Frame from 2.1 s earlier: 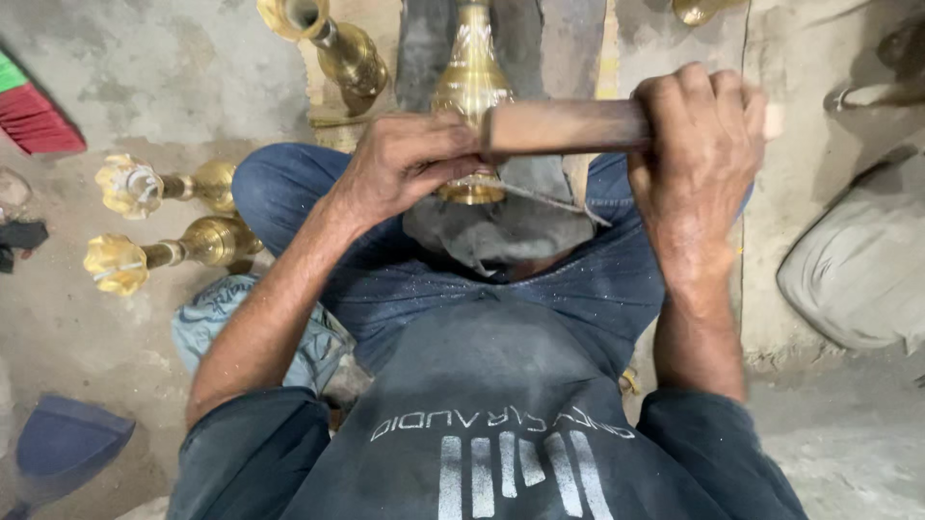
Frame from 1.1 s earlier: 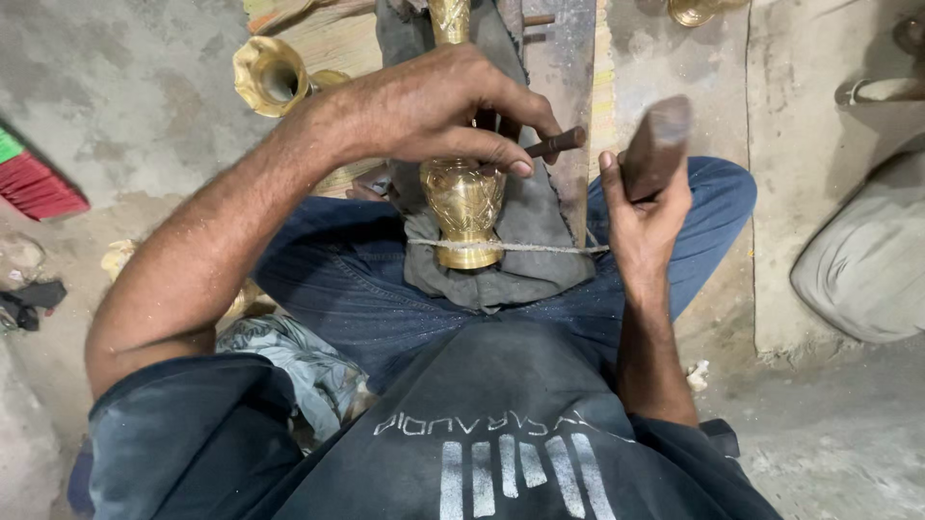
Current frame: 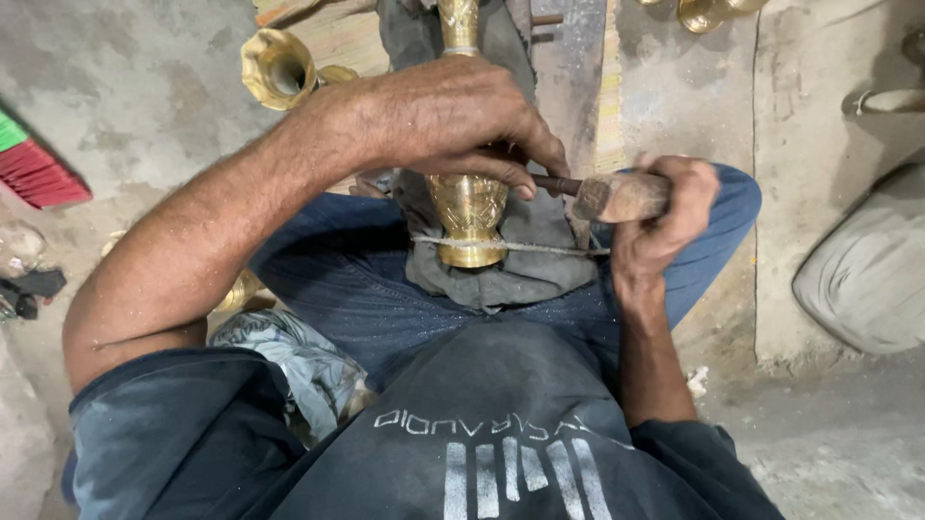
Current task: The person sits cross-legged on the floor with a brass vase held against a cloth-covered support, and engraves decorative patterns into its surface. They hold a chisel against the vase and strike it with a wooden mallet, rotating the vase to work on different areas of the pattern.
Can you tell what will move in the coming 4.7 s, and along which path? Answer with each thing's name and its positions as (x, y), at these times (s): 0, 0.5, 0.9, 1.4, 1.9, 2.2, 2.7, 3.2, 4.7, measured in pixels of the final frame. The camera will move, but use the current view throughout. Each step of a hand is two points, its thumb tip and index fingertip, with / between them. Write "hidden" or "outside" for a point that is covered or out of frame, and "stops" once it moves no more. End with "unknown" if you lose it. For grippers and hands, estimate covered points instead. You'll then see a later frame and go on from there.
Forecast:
wooden mallet stick: (632, 196) (663, 191) (642, 169) (720, 155) (667, 130) (651, 114) (707, 81) (683, 62) (661, 23)
metal chisel: (546, 182) (551, 178) (550, 164) (543, 150) (537, 134) (536, 128) (522, 118) (511, 109) (484, 100)
left hand: (522, 199)/(558, 171) (524, 194)/(557, 165) (524, 186)/(553, 150) (527, 176)/(555, 136) (519, 167)/(544, 122) (519, 161)/(539, 117) (509, 152)/(522, 104) (504, 143)/(511, 94) (485, 131)/(486, 84)
right hand: (624, 161)/(640, 171) (658, 169)/(677, 162) (645, 169)/(662, 168) (662, 147)/(691, 148) (660, 145)/(670, 142) (674, 128)/(689, 120) (654, 115)/(689, 103) (651, 103)/(680, 104) (629, 66)/(660, 30)

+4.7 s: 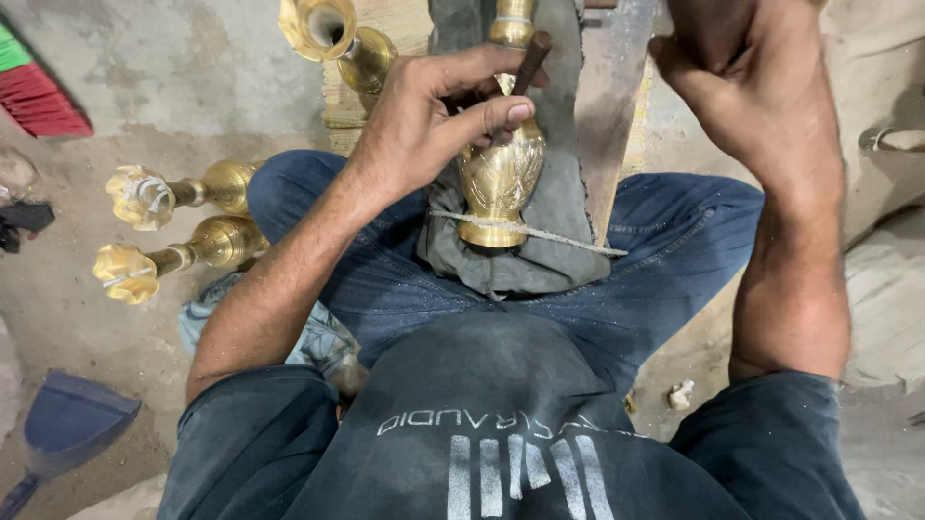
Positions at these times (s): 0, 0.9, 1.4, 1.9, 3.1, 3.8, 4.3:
wooden mallet stick: (711, 26) (719, 23) (704, 28) (642, 47) (509, 96) (630, 63) (531, 73)
metal chisel: (523, 79) (525, 83) (524, 86) (518, 95) (443, 140) (441, 121) (436, 110)
engraved brass vase: (502, 147) (502, 147) (502, 147) (502, 147) (494, 142) (497, 116) (488, 116)
left hand: (520, 111)/(527, 65) (522, 115)/(533, 68) (519, 120)/(533, 73) (517, 131)/(529, 91) (447, 156)/(443, 136) (445, 137)/(436, 119) (443, 125)/(443, 106)
right hand: (671, 66)/(710, 32) (666, 51)/(686, 40) (705, 68)/(705, 11) (674, 71)/(704, 49) (485, 179)/(550, 84) (561, 113)/(593, 66) (492, 153)/(538, 72)

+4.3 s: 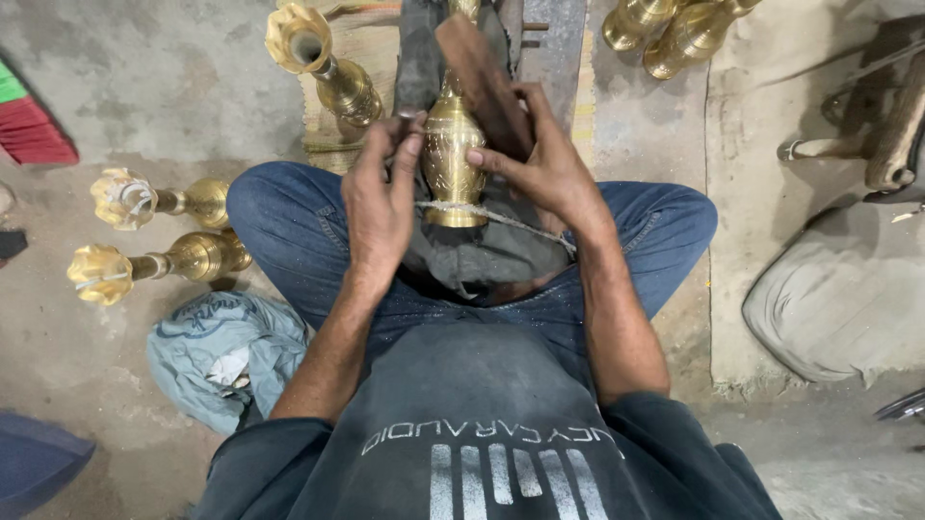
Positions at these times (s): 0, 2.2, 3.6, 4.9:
wooden mallet stick: (487, 90) (590, 280) stops
engraved brass vase: (454, 133) (216, 73) (207, 60) (207, 60)
engraved brass vase: (338, 81) (338, 81) hidden (460, 114)
thin grey cord: (502, 218) (463, 216) (480, 225) (488, 223)
left hand: (412, 138)/(413, 123) (218, 13)/(151, 1) unknown
right hand: (459, 166)/(497, 100) (495, 219)/(507, 191) (533, 159)/(558, 122) (415, 143)/(477, 41)

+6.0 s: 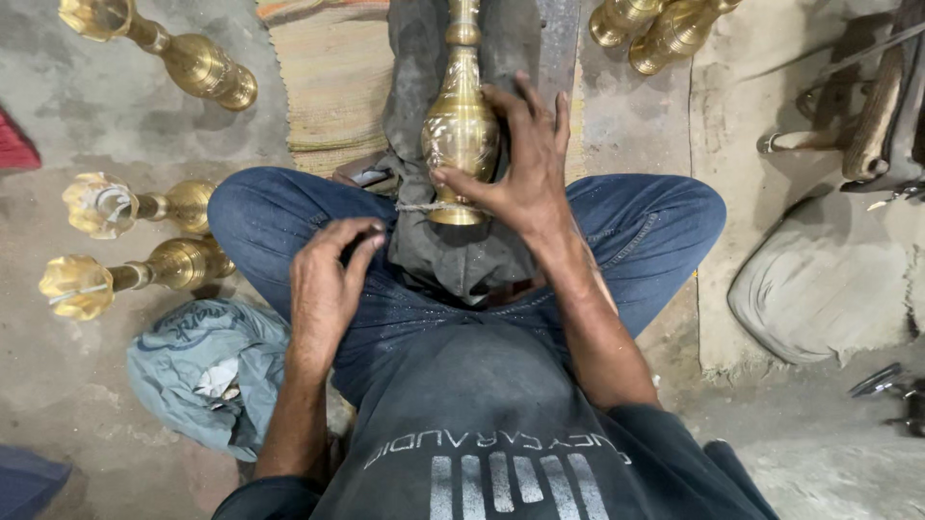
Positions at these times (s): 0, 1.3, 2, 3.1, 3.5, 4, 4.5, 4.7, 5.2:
wooden mallet stick: (600, 282) hidden (633, 127) (591, 131) (613, 116) (584, 85) (610, 62) stops
metal chisel: (376, 233) (467, 69) (519, 117) (527, 116) (518, 98) (509, 85) (493, 80) (490, 79) (483, 80)
engraved brass vase: (460, 118) (491, 116) stops
left hand: (374, 237)/(368, 226) (480, 92)/(479, 64) (510, 139)/(517, 99) (512, 149)/(522, 114) (508, 131)/(516, 94) (505, 114)/(506, 80) (499, 109)/(490, 76) (497, 106)/(488, 73) (490, 108)/(482, 75)
right hand: (425, 179)/(480, 86) (542, 183)/(574, 155) (590, 186)/(612, 163) (583, 159)/(599, 159) (585, 139)/(602, 147) (582, 125)/(606, 108) (574, 104)/(598, 94) (577, 90)/(594, 66) (572, 88)/(601, 77)

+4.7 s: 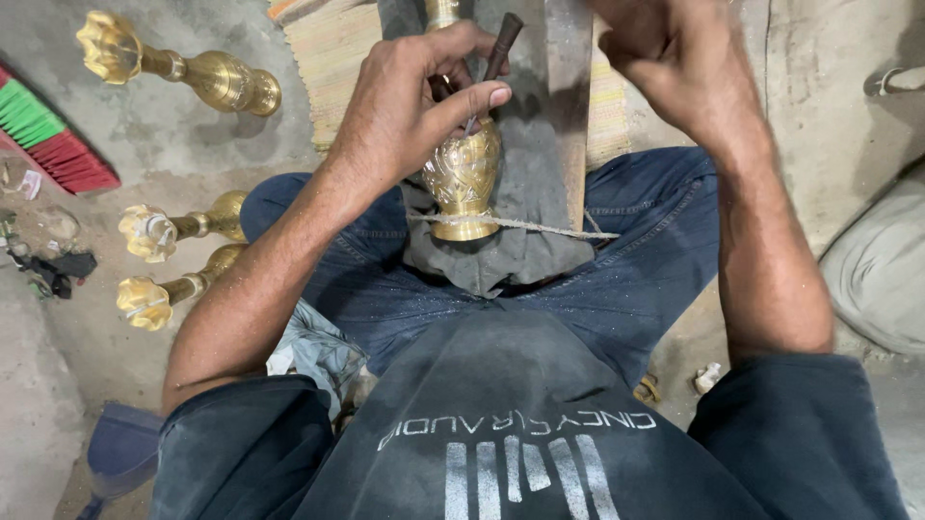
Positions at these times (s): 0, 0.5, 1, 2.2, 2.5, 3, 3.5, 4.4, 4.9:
wooden mallet stick: (633, 20) (636, 24) (630, 21) (622, 33) (649, 45) (602, 65) (599, 84) (592, 96) (619, 69)
metal chisel: (494, 65) (485, 68) (480, 64) (482, 82) (485, 91) (482, 111) (463, 132) (472, 134) (476, 135)
left hand: (504, 95)/(492, 58) (496, 99)/(484, 62) (489, 94)/(479, 59) (489, 120)/(477, 82) (490, 131)/(482, 85) (491, 140)/(479, 98) (487, 147)/(478, 105) (484, 152)/(474, 114) (479, 165)/(472, 125)
right hand: (607, 53)/(626, 21) (602, 50)/(638, 31) (609, 42)/(634, 40) (624, 54)/(650, 36) (628, 72)/(648, 37) (658, 68)/(663, 25) (630, 93)/(644, 67) (633, 110)/(640, 74) (640, 102)/(652, 71)

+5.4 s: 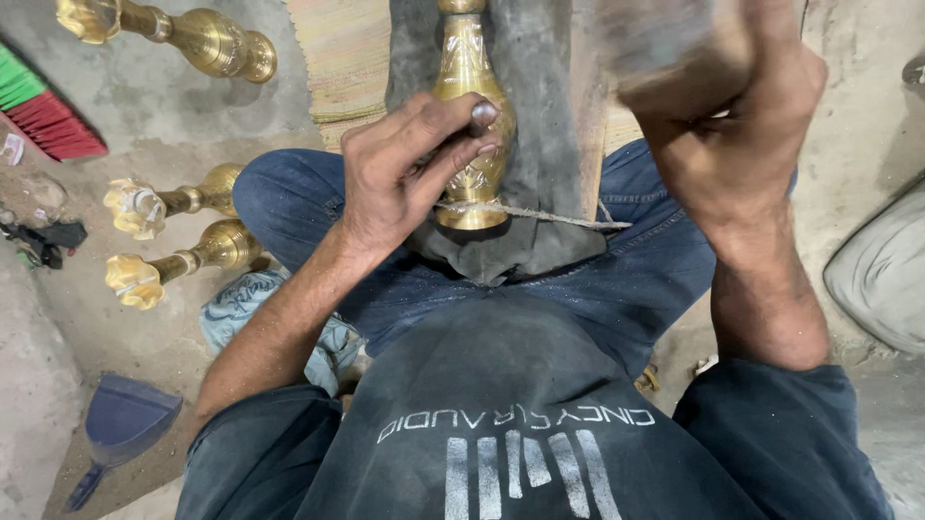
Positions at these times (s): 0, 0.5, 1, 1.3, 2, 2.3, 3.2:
wooden mallet stick: (676, 58) (644, 47) (609, 39) (614, 69) (615, 60) (630, 6) (653, 10)
metal chisel: (480, 121) (481, 103) (481, 102) (474, 117) (479, 112) (493, 84) (429, 52)
left hand: (485, 150)/(482, 108) (488, 140)/(478, 96) (488, 139)/(474, 91) (487, 142)/(472, 99) (492, 137)/(473, 97) (502, 120)/(487, 70) (455, 74)/(442, 34)
right hand: (650, 77)/(692, 11) (678, 99)/(678, 51) (652, 95)/(674, 32) (658, 82)/(672, 44) (666, 66)/(692, 37) (677, 52)/(699, 13) (685, 55)/outside

